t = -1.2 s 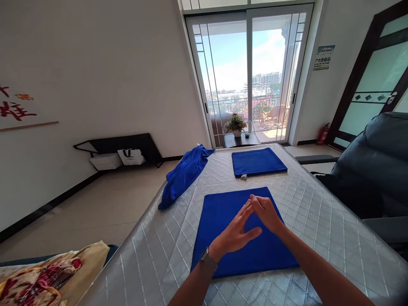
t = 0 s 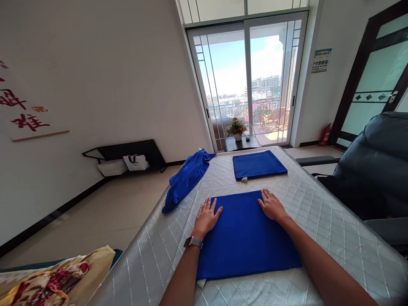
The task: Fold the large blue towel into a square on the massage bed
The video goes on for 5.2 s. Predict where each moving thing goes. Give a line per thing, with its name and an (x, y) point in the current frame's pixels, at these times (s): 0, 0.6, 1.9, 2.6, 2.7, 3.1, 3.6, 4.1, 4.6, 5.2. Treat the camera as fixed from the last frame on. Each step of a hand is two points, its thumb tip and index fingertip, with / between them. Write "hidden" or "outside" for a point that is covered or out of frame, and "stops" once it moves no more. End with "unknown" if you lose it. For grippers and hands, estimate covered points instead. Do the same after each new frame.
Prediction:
left hand: (221, 208)/(215, 199) (258, 204)/(253, 195) (218, 207)/(210, 199) (264, 225)/(259, 211) (256, 226)/(250, 212) (221, 235)/(212, 220) (221, 233)/(211, 219) (265, 247)/(260, 225) (216, 257)/(207, 235) (225, 242)/(214, 226)
right hand: (259, 200)/(262, 190) (260, 200)/(261, 191) (259, 214)/(264, 202) unknown

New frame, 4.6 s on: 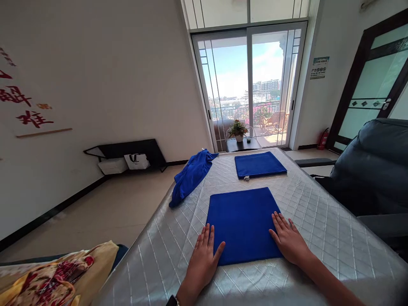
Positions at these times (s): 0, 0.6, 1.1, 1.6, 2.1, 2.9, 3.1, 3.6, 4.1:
left hand: (222, 246)/(214, 227) (230, 232)/(220, 218) (247, 209)/(238, 200) (226, 208)/(216, 200) (225, 207)/(216, 200) (226, 200)/(219, 194) (221, 201)/(213, 195) stops
right hand: (271, 232)/(271, 217) (263, 208)/(267, 197) (263, 207)/(267, 196) (261, 200)/(264, 191) (260, 196)/(263, 188) stops

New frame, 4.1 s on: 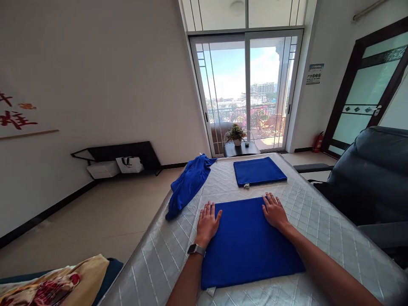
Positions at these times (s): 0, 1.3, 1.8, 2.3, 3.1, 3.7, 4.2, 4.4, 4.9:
folded blue towel: (247, 241) (245, 232) (257, 238) (282, 238) (258, 156) (258, 168) stops
right hand: (264, 205)/(263, 195) (302, 249)/(292, 245) (332, 238)/(318, 224) (370, 201)/(352, 188) (283, 152)/(280, 151) (284, 173)/(281, 173) (283, 174)/(282, 175) (278, 174)/(276, 172) (275, 178)/(273, 172)

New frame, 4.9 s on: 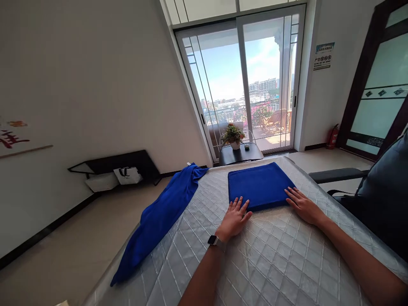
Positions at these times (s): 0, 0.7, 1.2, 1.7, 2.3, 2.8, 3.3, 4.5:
large blue towel: (161, 214) (154, 220) (174, 283) outside outside outside outside outside
left hand: (251, 212)/(248, 201) (139, 255)/(144, 253) unknown
right hand: (287, 201)/(282, 191) (290, 203)/(288, 196) outside unknown

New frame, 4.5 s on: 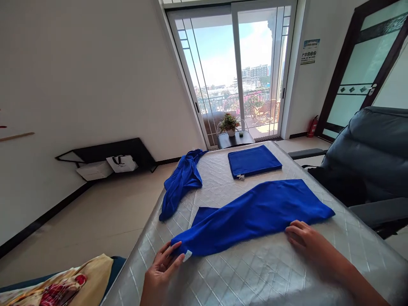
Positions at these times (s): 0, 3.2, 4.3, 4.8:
large blue towel: (252, 215) (250, 237) stops
left hand: (182, 252)/(178, 244) (164, 247)/(164, 245) (189, 215)/(185, 207) (190, 216)/(187, 207)
right hand: (290, 236)/(284, 233) (323, 200)/(318, 203) (288, 183)/(287, 182) (230, 212)/(230, 201)

